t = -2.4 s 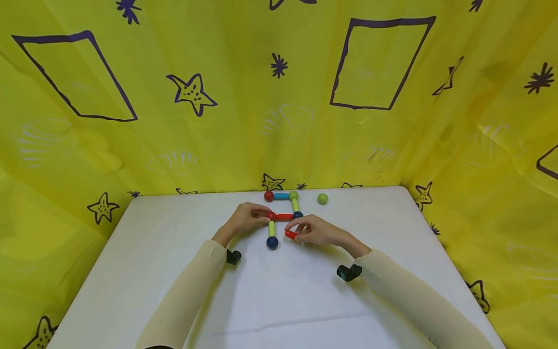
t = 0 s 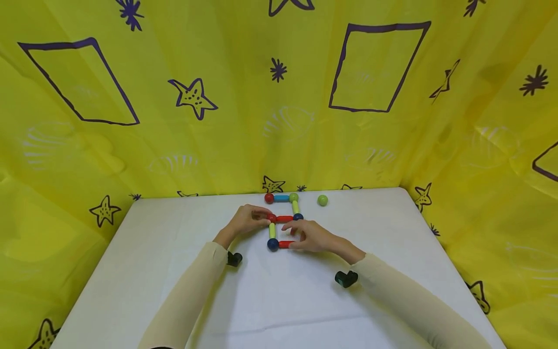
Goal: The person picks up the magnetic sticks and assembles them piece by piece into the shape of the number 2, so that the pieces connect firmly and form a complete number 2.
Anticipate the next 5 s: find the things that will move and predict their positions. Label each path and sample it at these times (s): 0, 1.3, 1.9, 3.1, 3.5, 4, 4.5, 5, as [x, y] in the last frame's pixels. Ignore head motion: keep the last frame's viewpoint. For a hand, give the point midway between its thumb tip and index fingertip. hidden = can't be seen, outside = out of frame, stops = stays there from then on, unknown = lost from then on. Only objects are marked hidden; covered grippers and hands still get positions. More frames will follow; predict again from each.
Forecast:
light green magnetic ball: [323, 201] [323, 201] [323, 201] [322, 201] [318, 204] [319, 209] [316, 217] [309, 231]
right hand: [290, 240] [326, 209] [325, 198] [326, 200] [321, 204] [322, 209] [319, 219] [312, 233]

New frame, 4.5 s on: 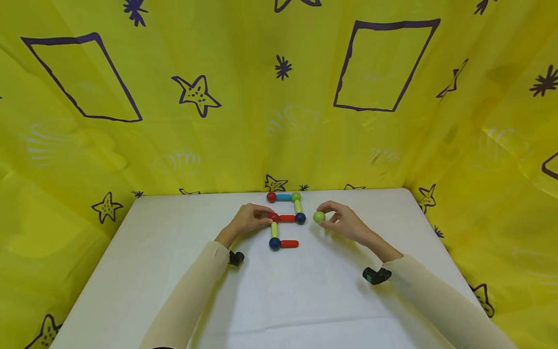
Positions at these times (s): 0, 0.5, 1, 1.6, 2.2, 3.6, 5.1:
light green magnetic ball: [319, 217] [311, 231] [306, 239] stops
left hand: [277, 218] [277, 218] [277, 218] [277, 218] [277, 218] [299, 241] [299, 242]
right hand: [322, 219] [315, 233] [309, 241] stops

